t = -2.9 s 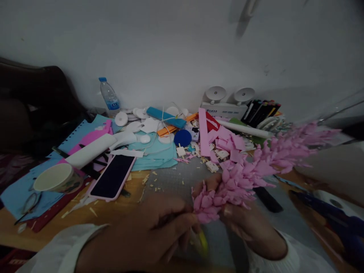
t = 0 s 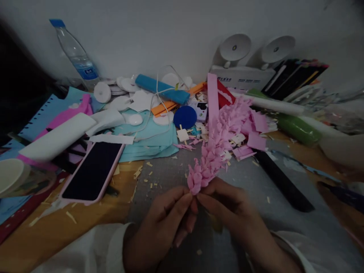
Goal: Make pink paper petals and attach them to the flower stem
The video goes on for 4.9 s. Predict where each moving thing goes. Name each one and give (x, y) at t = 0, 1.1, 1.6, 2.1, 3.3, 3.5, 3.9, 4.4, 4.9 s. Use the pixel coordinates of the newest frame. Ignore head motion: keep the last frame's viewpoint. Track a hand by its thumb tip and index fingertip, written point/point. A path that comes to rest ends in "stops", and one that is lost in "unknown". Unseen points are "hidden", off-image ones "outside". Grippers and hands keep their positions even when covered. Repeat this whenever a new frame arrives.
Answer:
pink paper flower stem: (219, 144) (263, 137) (277, 145) (282, 147) (246, 111) (216, 116) (202, 115) (196, 115) (212, 116)
yellow tape roll: (216, 221) hidden (190, 208) (191, 219) (195, 199) (193, 198) (192, 198) (192, 205) (201, 207)
left hand: (195, 192)/(196, 216) (196, 196)/(188, 221) (190, 192)/(191, 207) (200, 198)/(193, 221) (189, 189)/(191, 206) (185, 182)/(186, 199) (182, 185)/(183, 200) (176, 186)/(179, 204) (180, 199)/(179, 215)
right hand: (196, 194)/(199, 211) (189, 200)/(194, 198) (193, 194)/(194, 190) (195, 199)/(192, 191) (236, 160)/(228, 155) (230, 159)/(220, 155) (241, 154)/(233, 147) (236, 158)/(227, 153) (208, 218)/(204, 183)

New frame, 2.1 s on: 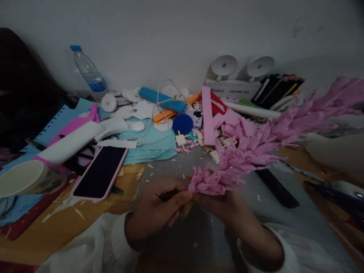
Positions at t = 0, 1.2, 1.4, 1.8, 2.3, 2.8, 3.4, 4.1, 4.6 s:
pink paper flower stem: (256, 146) (228, 118) (206, 122) (195, 122) (190, 122) (202, 122) (210, 128) (228, 139) (222, 134)
yellow tape roll: (187, 208) (190, 191) (189, 191) (188, 190) (187, 195) (195, 197) (197, 213) (194, 202) (193, 195)
left hand: (193, 188)/(188, 209) (185, 182)/(187, 198) (181, 177)/(183, 192) (179, 179)/(180, 192) (174, 179)/(176, 195) (176, 189)/(176, 202) (183, 189)/(180, 208) (192, 184)/(190, 202) (185, 189)/(188, 189)
right hand: (190, 191)/(188, 185) (226, 159)/(220, 156) (223, 160)/(215, 157) (233, 155)/(226, 149) (227, 159)/(220, 154) (201, 207)/(197, 177) (205, 194)/(196, 180) (192, 187)/(194, 189) (191, 182)/(192, 187)

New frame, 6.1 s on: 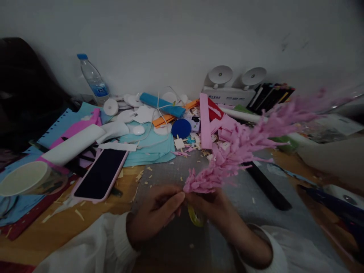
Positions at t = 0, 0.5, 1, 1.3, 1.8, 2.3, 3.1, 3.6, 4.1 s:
pink paper flower stem: (242, 148) (193, 120) (163, 87) (160, 113) (190, 119) (217, 124) (217, 130) (215, 131) (212, 127)
yellow tape roll: (196, 215) (168, 200) (135, 192) (137, 193) (152, 206) (165, 219) (167, 220) (168, 220) (166, 217)
twisted pink paper petal: hidden hidden (181, 153) (182, 152) (233, 165) (198, 205) (192, 196) (192, 194) hidden
left hand: (187, 192)/(184, 211) (169, 174)/(167, 185) (150, 172)/(154, 185) (145, 184)/(158, 189) unknown
right hand: (184, 194)/(187, 200) (201, 196)/(182, 183) (189, 159)/(184, 158) (188, 155)/(187, 154) (238, 159)/(230, 162) (209, 207)/(204, 197) (196, 202)/(198, 191) (202, 200)/(198, 197) (200, 195)/(211, 186)

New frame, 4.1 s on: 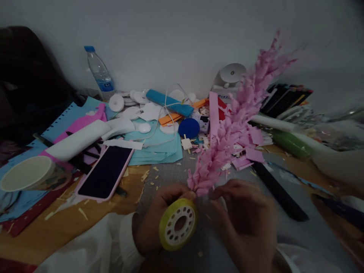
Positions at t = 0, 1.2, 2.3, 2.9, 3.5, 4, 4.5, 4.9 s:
pink paper flower stem: (232, 127) (229, 134) (232, 137) (223, 139) (253, 142) (240, 125) (213, 124) (188, 106)
yellow tape roll: (179, 224) (217, 208) (219, 207) (216, 203) (221, 204) (212, 206) (159, 202) (147, 180)
left hand: (200, 192)/(190, 209) (195, 188)/(190, 205) (195, 186)/(191, 208) (196, 191)/(193, 213) (199, 195)/(195, 199) (193, 186)/(189, 203) (183, 178)/(181, 196) (171, 170)/(169, 184)
right hand: (214, 201)/(229, 192) (200, 196)/(199, 200) (195, 195)/(199, 200) (196, 194)/(195, 202) (197, 195)/(199, 203) (199, 204)/(197, 191) (203, 241)/(193, 221) (221, 166)/(214, 165)

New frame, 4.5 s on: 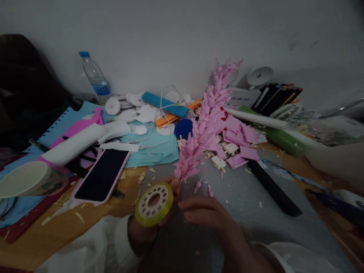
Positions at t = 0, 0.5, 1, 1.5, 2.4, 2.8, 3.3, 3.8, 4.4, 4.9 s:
pink paper flower stem: (205, 125) (179, 109) (200, 121) (228, 130) (243, 138) (245, 138) (247, 141) (248, 141) (244, 140) (244, 140)
yellow tape roll: (154, 203) (142, 182) (152, 188) (160, 197) (164, 202) (163, 202) (164, 203) (165, 204) (172, 202) (171, 203)
twisted pink paper petal: (198, 186) (198, 186) (197, 183) (197, 197) (201, 200) (201, 200) (201, 202) (203, 200) stops
left hand: (177, 178)/(175, 197) (165, 171)/(163, 185) (177, 180)/(174, 194) (187, 188)/(180, 206) (197, 193)/(191, 212) (193, 194)/(186, 212) (198, 196)/(186, 216) (194, 199)/(186, 215) (192, 199)/(192, 212) (190, 198)/(189, 218)
right hand: (196, 239)/(186, 220) (215, 165)/(208, 165) (201, 184)/(200, 184) (214, 196)/(207, 195) (211, 206)/(203, 203) (208, 201)/(205, 207) (209, 205)/(208, 211) (213, 202)/(209, 207) (207, 200)/(205, 204) (210, 197)/(206, 206)

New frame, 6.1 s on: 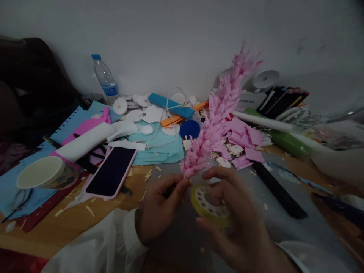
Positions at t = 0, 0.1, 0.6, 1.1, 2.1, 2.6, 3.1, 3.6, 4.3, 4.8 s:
pink paper flower stem: (215, 123) (217, 118) (224, 136) (220, 144) (217, 141) (222, 142) (222, 140) (231, 133) (255, 143) (229, 134)
yellow tape roll: (212, 205) (221, 207) (200, 197) hidden hidden hidden hidden hidden hidden hidden
left hand: (190, 182)/(190, 194) (189, 181)/(187, 198) (193, 187)/(192, 204) (198, 184)/(195, 200) (200, 189)/(199, 206) (202, 192)/(200, 210) (197, 185)/(196, 205) (199, 188)/(198, 212) (199, 190)/(199, 194) (200, 192)/(197, 201)
right hand: (202, 209)/(212, 212) (216, 204)/(226, 215) (201, 194)/(194, 194) (202, 187)/(202, 191) (200, 188)/(205, 198) (199, 190)/(201, 197) (198, 187)/(198, 197) (196, 191)/(197, 190) (199, 187)/(202, 186) (200, 189)/(197, 192)

